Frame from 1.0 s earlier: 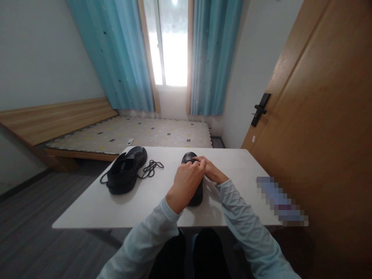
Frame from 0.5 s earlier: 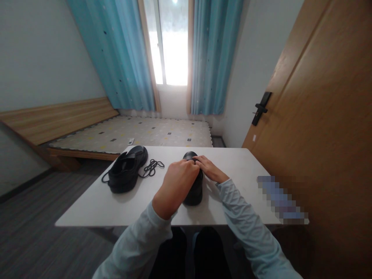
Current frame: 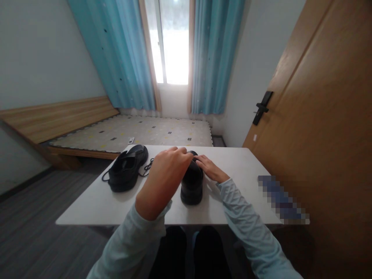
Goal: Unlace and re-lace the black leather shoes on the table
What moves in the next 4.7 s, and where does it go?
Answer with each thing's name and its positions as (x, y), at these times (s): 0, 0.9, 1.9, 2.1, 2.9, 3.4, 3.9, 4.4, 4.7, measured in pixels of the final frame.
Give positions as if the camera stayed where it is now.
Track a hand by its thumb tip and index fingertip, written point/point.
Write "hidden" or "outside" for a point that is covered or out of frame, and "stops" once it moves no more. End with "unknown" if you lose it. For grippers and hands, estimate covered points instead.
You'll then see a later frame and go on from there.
black leather shoe: (192, 179) (191, 179) (191, 178) (191, 179) (193, 174) (190, 172) (174, 162) (151, 160) (149, 163)
gray insole: hidden (151, 124) (152, 165) (149, 169) stops
left hand: (186, 162)/(189, 164) (143, 124)/(144, 118) (151, 184)/(154, 185) (162, 180)/(162, 179) (201, 192)/(199, 182) (197, 189)/(198, 179) (179, 176)/(181, 168) (153, 173)/(155, 168) (152, 175)/(153, 170)

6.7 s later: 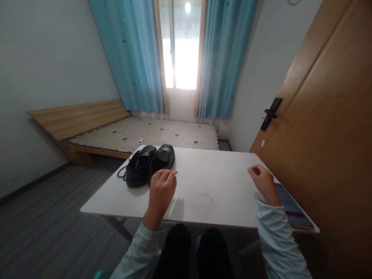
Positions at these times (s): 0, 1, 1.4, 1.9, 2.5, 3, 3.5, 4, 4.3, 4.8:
black leather shoe: (162, 162) (163, 162) (165, 160) (195, 166) (206, 176) (203, 176) (203, 182) stops
left hand: (175, 177)/(177, 173) (163, 175)/(167, 165) (169, 169)/(172, 162) (200, 184)/(204, 174) (213, 196)/(218, 186) (210, 194)/(213, 184) (199, 185)/(200, 177) (165, 182)/(163, 172) (162, 183)/(163, 174) (157, 177)/(161, 173)
right hand: (249, 168)/(251, 172) (213, 174)/(213, 178) (208, 178)/(208, 182) (212, 174)/(211, 177) (218, 170)/(217, 171) (213, 171)/(213, 172) stops

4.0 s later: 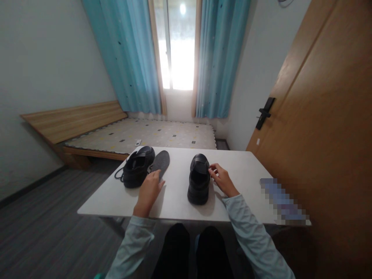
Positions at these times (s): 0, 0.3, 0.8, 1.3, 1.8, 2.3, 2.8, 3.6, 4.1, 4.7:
black leather shoe: (199, 180) (199, 180) (199, 180) (199, 180) (193, 170) (193, 179) (192, 186) (192, 189) (192, 190) (201, 175)
gray insole: (159, 166) (159, 166) (161, 163) (173, 158) (200, 179) (207, 187) (204, 199) (208, 199) (205, 202) (195, 207)
left hand: (163, 181)/(161, 171) (160, 182)/(161, 174) (155, 177)/(158, 172) (169, 167)/(170, 162) (201, 199)/(208, 191) (214, 217)/(216, 207) (198, 173)/(200, 165) (192, 162)/(197, 160) (192, 162)/(198, 161) (201, 170)/(203, 172)
right hand: (209, 170)/(209, 169) (209, 170)/(209, 169) (209, 170)/(209, 169) (209, 170)/(209, 169) (209, 172)/(210, 162) (214, 172)/(209, 164) (209, 173)/(205, 166) (204, 169)/(203, 164) (201, 170)/(198, 167) (204, 162)/(204, 163)

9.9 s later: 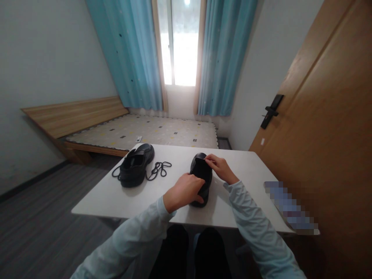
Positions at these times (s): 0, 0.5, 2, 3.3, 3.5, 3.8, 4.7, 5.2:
black shoelace: (159, 169) (159, 169) (164, 167) (180, 153) (174, 154) (182, 140) (166, 160) (186, 154)
left hand: (201, 202)/(200, 190) (203, 201)/(197, 193) (163, 164)/(162, 165) (174, 132)/(173, 131) (163, 132)/(161, 132) (154, 141)/(152, 140) (194, 158)/(193, 145) (187, 150)/(187, 150)
right hand: (206, 161)/(204, 162) (206, 161)/(205, 162) (208, 170)/(200, 171) (201, 149)/(203, 152) (205, 146)/(207, 147) (218, 141)/(216, 140) (192, 153)/(194, 149) (191, 158)/(195, 150)

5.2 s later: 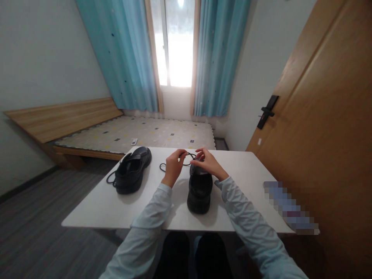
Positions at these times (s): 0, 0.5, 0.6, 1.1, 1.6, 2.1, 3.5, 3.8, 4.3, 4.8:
black shoelace: (187, 159) (187, 160) (187, 161) (165, 167) (164, 167) (164, 167) (169, 168) (171, 167) stops
left hand: (187, 154)/(187, 154) (185, 160)/(189, 155) (185, 162)/(190, 160) (190, 165)/(189, 166) (189, 167)/(189, 167) (191, 166)/(191, 166) (200, 170)/(200, 161) (202, 172)/(202, 162) (200, 165)/(202, 161) (203, 163)/(204, 161)
right hand: (192, 162)/(196, 153) (197, 169)/(195, 160) (197, 169)/(195, 160) (197, 170)/(195, 168) (196, 171)/(195, 171) (197, 165)/(196, 170) (199, 162)/(199, 165) (205, 157)/(205, 161) (224, 143)/(223, 147) (203, 158)/(204, 160)

